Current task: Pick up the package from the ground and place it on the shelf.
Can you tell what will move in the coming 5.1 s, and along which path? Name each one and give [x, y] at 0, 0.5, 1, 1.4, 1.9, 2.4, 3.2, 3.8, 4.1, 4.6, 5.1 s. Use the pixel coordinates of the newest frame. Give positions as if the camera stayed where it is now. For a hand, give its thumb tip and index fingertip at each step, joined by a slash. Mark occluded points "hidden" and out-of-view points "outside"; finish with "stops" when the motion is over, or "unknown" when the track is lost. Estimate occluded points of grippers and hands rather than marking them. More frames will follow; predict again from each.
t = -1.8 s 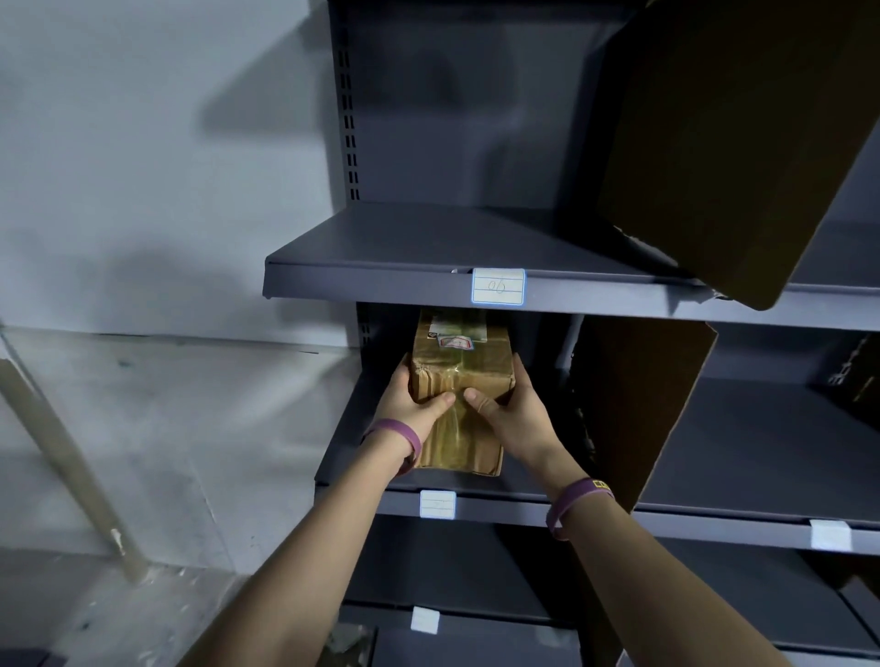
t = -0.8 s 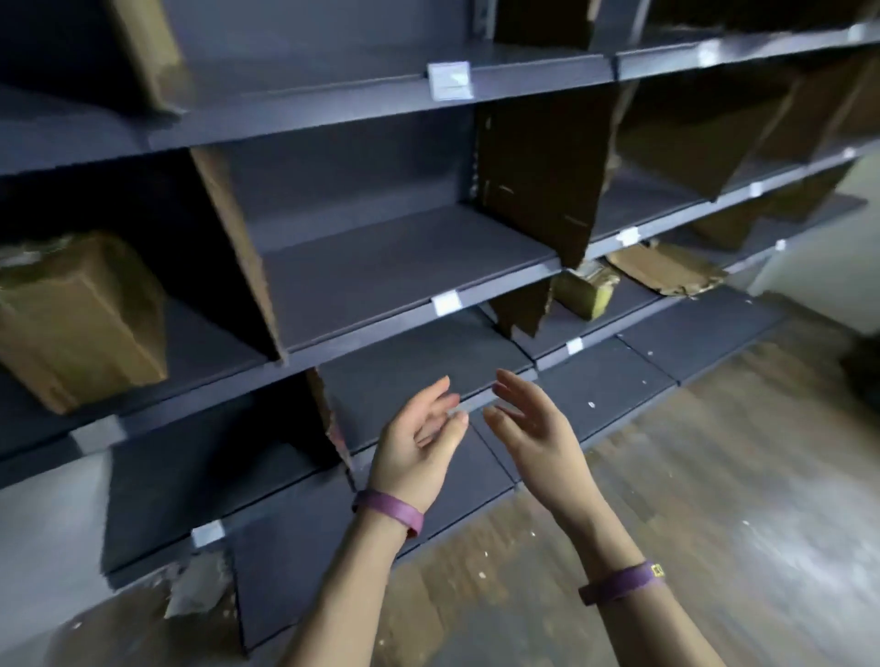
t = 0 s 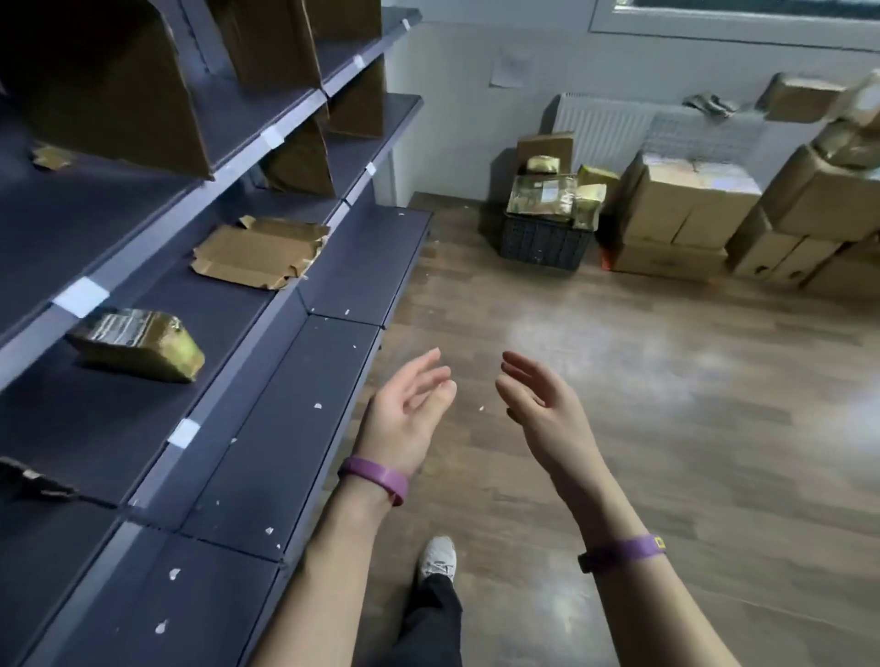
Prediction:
small yellow-taped parcel: [543, 165] [543, 165] [543, 165] [543, 165] [543, 165] [543, 165] [552, 165] [554, 137] [547, 86] [522, 26] [500, 36]
left hand: [450, 383]/[443, 349] [545, 179]/[528, 164] [594, 89]/[584, 83] [601, 65]/[594, 63] [581, 39]/[580, 40] [570, 53]/[566, 57] [548, 152]/[535, 154] [549, 122]/[540, 125] [541, 78]/[532, 71] [524, 8]/[511, 26] [513, 37]/[497, 17]
right hand: [495, 378]/[499, 348] [563, 194]/[586, 180] [615, 93]/[626, 90] [614, 78]/[620, 74] [602, 44]/[608, 43] [587, 60]/[590, 63] [563, 154]/[568, 163] [566, 125]/[570, 134] [562, 73]/[563, 81] [540, 4]/[534, 7] [521, 29]/[513, 16]

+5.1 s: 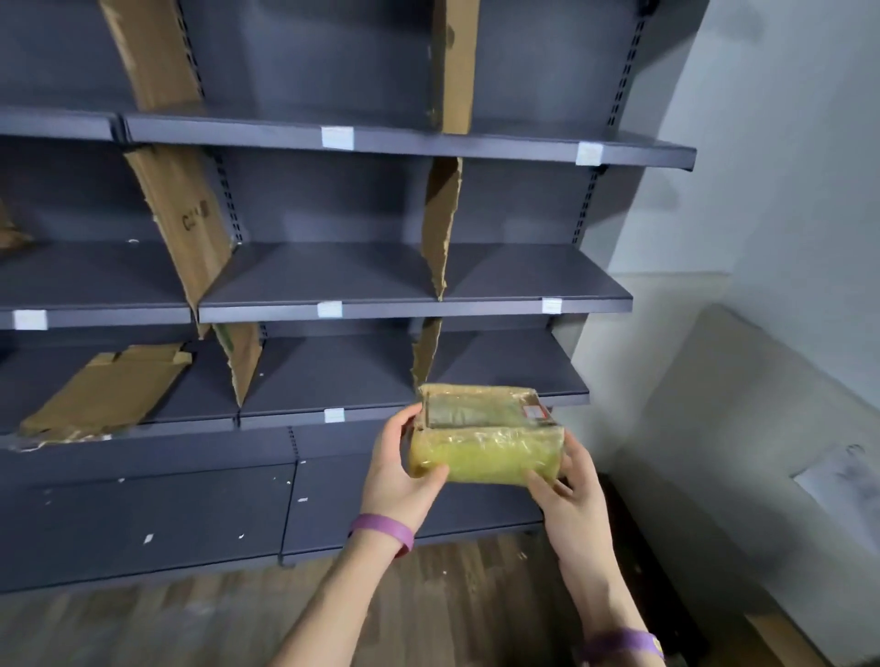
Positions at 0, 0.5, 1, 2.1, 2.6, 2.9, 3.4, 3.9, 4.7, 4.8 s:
small yellow-taped parcel: [485, 436] [476, 444] [455, 507] [368, 439] [155, 505] outside outside outside outside outside
left hand: [446, 468]/[425, 406] [414, 467]/[417, 458] [389, 445]/[387, 430] [360, 457]/[326, 410] [133, 550]/[97, 501] outside outside outside outside unknown
right hand: [525, 471]/[542, 429] [535, 439]/[541, 428] [513, 428]/[501, 412] [389, 430]/[393, 388] [157, 523]/[178, 426] outside outside outside outside outside

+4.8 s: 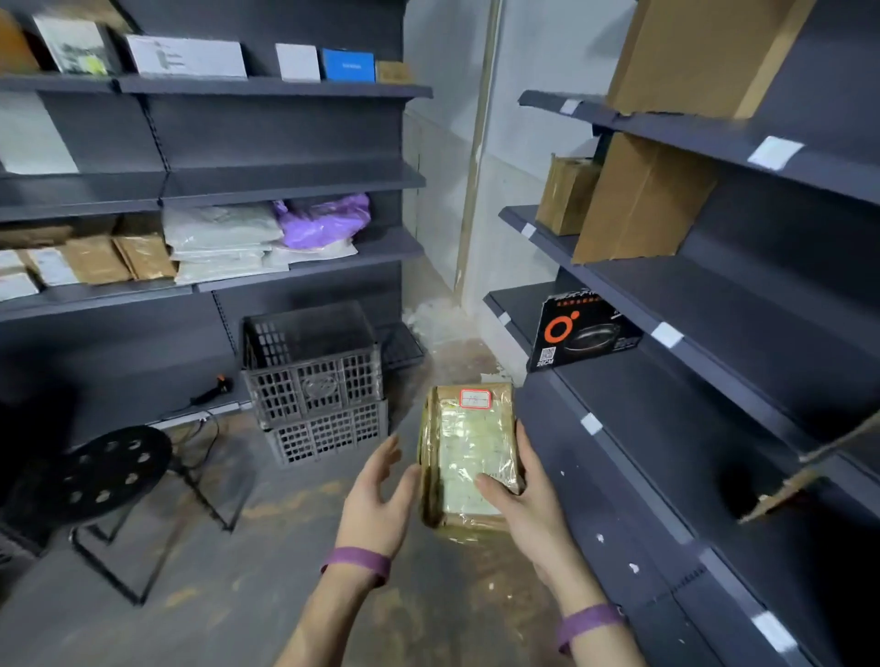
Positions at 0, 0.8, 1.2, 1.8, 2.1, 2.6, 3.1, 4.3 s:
small yellow-taped parcel: [469, 459] [464, 318] [489, 306] [475, 302] [472, 318] [468, 326] [523, 314] [555, 321]
left hand: [416, 464]/[399, 431] [438, 288]/[429, 280] [476, 260]/[476, 253] [460, 259]/[463, 250] [456, 274]/[464, 273] [453, 283]/[463, 281] [504, 284]/[517, 274] [535, 300]/[547, 282]
right hand: [476, 478]/[508, 417] [464, 302]/[485, 278] [488, 286]/[513, 274] [466, 279]/[491, 271] [459, 295]/[482, 283] [456, 300]/[478, 292] [505, 286]/[520, 297] [545, 308]/[555, 302]

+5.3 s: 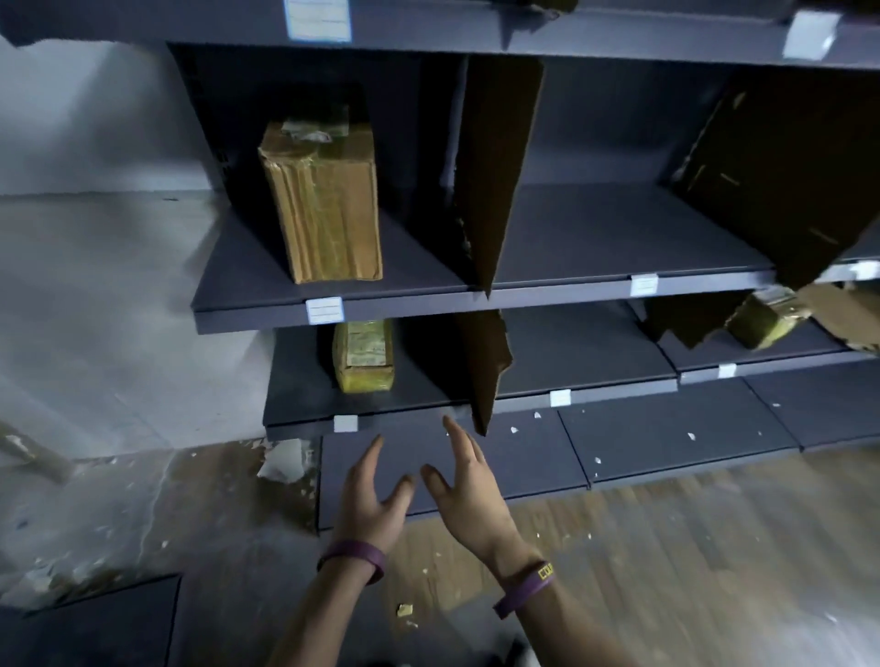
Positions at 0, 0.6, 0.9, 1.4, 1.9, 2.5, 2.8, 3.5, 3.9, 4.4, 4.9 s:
left hand: [410, 472]/[380, 432] outside outside outside outside outside outside outside outside outside outside
right hand: [423, 465]/[446, 414] outside outside outside outside outside outside outside outside outside outside

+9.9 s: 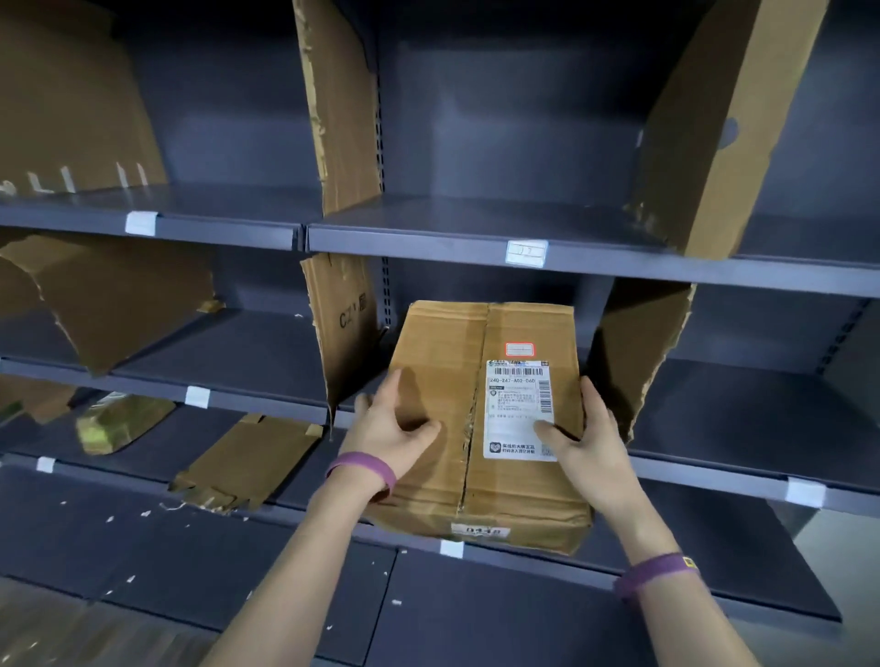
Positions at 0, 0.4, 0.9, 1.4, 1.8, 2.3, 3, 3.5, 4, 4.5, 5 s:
flat brown box labelled 0448: [481, 419] [471, 362] [470, 355] [478, 344] [477, 340] [464, 341] hidden hidden hidden hidden hidden
left hand: [436, 417]/[399, 363] [443, 355]/[424, 320] [468, 358]/[458, 335] [473, 368]/[472, 340] [474, 365]/[471, 338] [489, 427]/[495, 403] outside unknown
right hand: [533, 421]/[572, 370] [529, 349]/[556, 332] [495, 356]/[507, 340] [499, 379]/[497, 342] [499, 377]/[501, 342] [526, 459]/[545, 414] outside unknown

